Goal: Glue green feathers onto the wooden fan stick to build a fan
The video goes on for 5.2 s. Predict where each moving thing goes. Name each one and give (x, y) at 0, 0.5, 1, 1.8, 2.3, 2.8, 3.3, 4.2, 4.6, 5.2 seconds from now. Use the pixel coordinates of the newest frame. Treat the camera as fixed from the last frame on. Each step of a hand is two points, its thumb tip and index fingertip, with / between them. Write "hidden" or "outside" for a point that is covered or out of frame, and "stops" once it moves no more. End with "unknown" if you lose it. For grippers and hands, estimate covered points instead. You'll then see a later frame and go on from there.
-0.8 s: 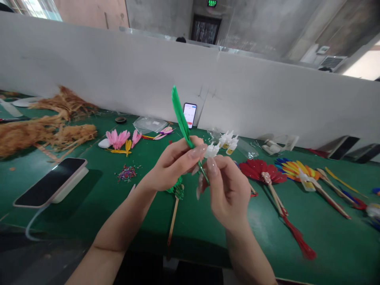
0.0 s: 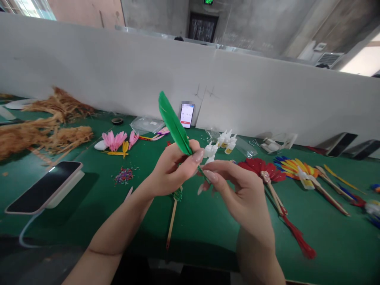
single long green feather: (180, 135) (191, 142) (172, 137) (174, 136) (180, 136) (185, 136) (187, 136) (198, 142) (209, 146) (238, 135)
left hand: (204, 152)/(193, 172) (206, 162)/(195, 175) (196, 149)/(187, 168) (197, 152)/(190, 169) (193, 144)/(186, 159) (199, 143)/(185, 162) (204, 148)/(187, 165) (211, 151)/(195, 168) (217, 164)/(196, 177) (214, 160)/(202, 178)
right hand: (205, 174)/(200, 174) (202, 184)/(205, 195) (216, 170)/(212, 180) (202, 173)/(200, 179) (210, 166)/(206, 175) (206, 167)/(200, 171) (200, 169)/(197, 176) (203, 169)/(202, 187) (196, 184)/(202, 191) (215, 163)/(220, 179)

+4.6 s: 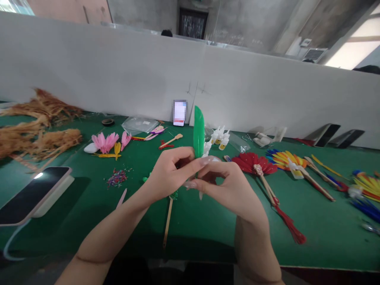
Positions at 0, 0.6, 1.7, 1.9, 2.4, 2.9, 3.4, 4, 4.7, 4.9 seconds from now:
single long green feather: (199, 142) (225, 130) (177, 134) (175, 134) (194, 143) (187, 139) (192, 142) (187, 141) (170, 135) (173, 136)
left hand: (206, 160)/(186, 174) (203, 156)/(193, 175) (189, 139)/(181, 152) (187, 141)/(178, 157) (197, 156)/(177, 170) (195, 147)/(187, 157) (197, 153)/(179, 168) (198, 152)/(190, 162) (186, 140)/(184, 156) (187, 140)/(186, 155)
right hand: (187, 182)/(193, 188) (204, 160)/(210, 175) (192, 162)/(190, 188) (194, 162)/(187, 181) (182, 181)/(195, 191) (191, 171)/(200, 192) (180, 182)/(191, 185) (189, 173)/(195, 187) (196, 162)/(196, 174) (188, 169)/(193, 177)

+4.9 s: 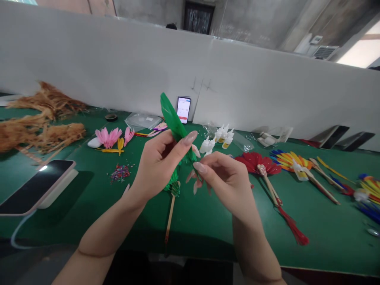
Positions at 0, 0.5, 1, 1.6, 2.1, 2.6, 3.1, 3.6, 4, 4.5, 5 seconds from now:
single long green feather: (179, 131) (189, 137) (184, 137) (224, 132) (247, 137) (252, 143) (243, 134) (250, 132) (259, 144) (234, 91) (252, 130)
left hand: (195, 136)/(192, 151) (204, 148)/(201, 164) (201, 148)/(195, 166) (227, 182)/(200, 182) (208, 159)/(202, 178) (207, 161)/(204, 173) (200, 158)/(199, 172) (210, 168)/(210, 182) (208, 156)/(201, 184) (184, 146)/(171, 169) (204, 156)/(199, 186)
right hand: (194, 166)/(198, 174) (190, 185)/(193, 192) (198, 179)/(203, 204) (216, 158)/(218, 176) (223, 156)/(217, 174) (223, 160)/(217, 184) (215, 161)/(213, 166) (223, 160)/(220, 173) (223, 161)/(215, 170) (241, 154)/(228, 164) (215, 163)/(216, 161)

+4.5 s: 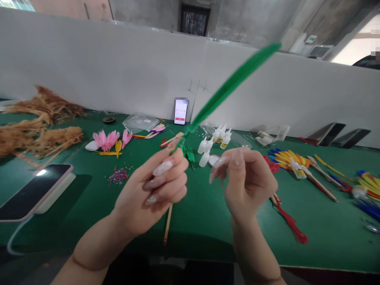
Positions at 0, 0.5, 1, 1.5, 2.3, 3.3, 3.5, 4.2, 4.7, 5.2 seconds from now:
single long green feather: (223, 93) (244, 130) (227, 134) (248, 121) (248, 124) (250, 112) (263, 124) (214, 136) (180, 137) (166, 131)
left hand: (177, 147)/(164, 171) (198, 157)/(193, 187) (214, 170)/(205, 183) (207, 167)/(207, 176) (207, 172)/(208, 190) (189, 153)/(192, 186) (199, 166)/(201, 194) (186, 161)/(197, 170) (191, 145)/(189, 159) (179, 133)/(178, 150)
right hand: (233, 155)/(222, 165) (209, 163)/(210, 162) (217, 156)/(217, 168) (219, 152)/(210, 168) (225, 154)/(219, 170) (239, 161)/(231, 172) (223, 165)/(220, 166) (209, 168)/(212, 181) (193, 171)/(192, 177) (194, 170)/(192, 169)

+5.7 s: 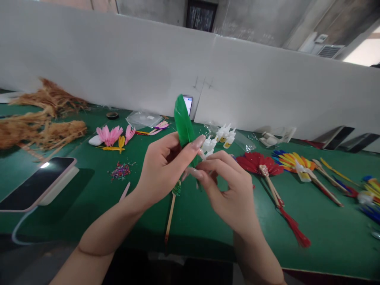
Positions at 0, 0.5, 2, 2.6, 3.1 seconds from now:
single long green feather: (186, 135) (189, 136) (188, 136) (199, 147) (194, 141)
left hand: (202, 141)/(199, 157) (206, 143)/(203, 150) (203, 141)/(203, 145) (210, 153)/(212, 155) (208, 146)/(208, 149)
right hand: (196, 170)/(196, 178) (199, 165)/(200, 179) (200, 166)/(201, 177) (214, 163)/(213, 170) (203, 171)/(203, 177)

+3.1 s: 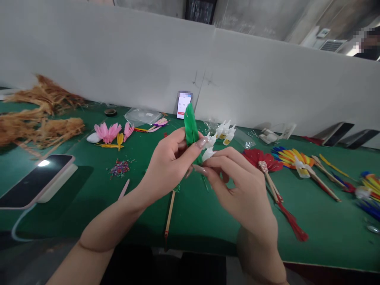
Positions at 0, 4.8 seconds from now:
single long green feather: (192, 136) (155, 145)
left hand: (207, 141)/(206, 144) (175, 163)/(177, 156)

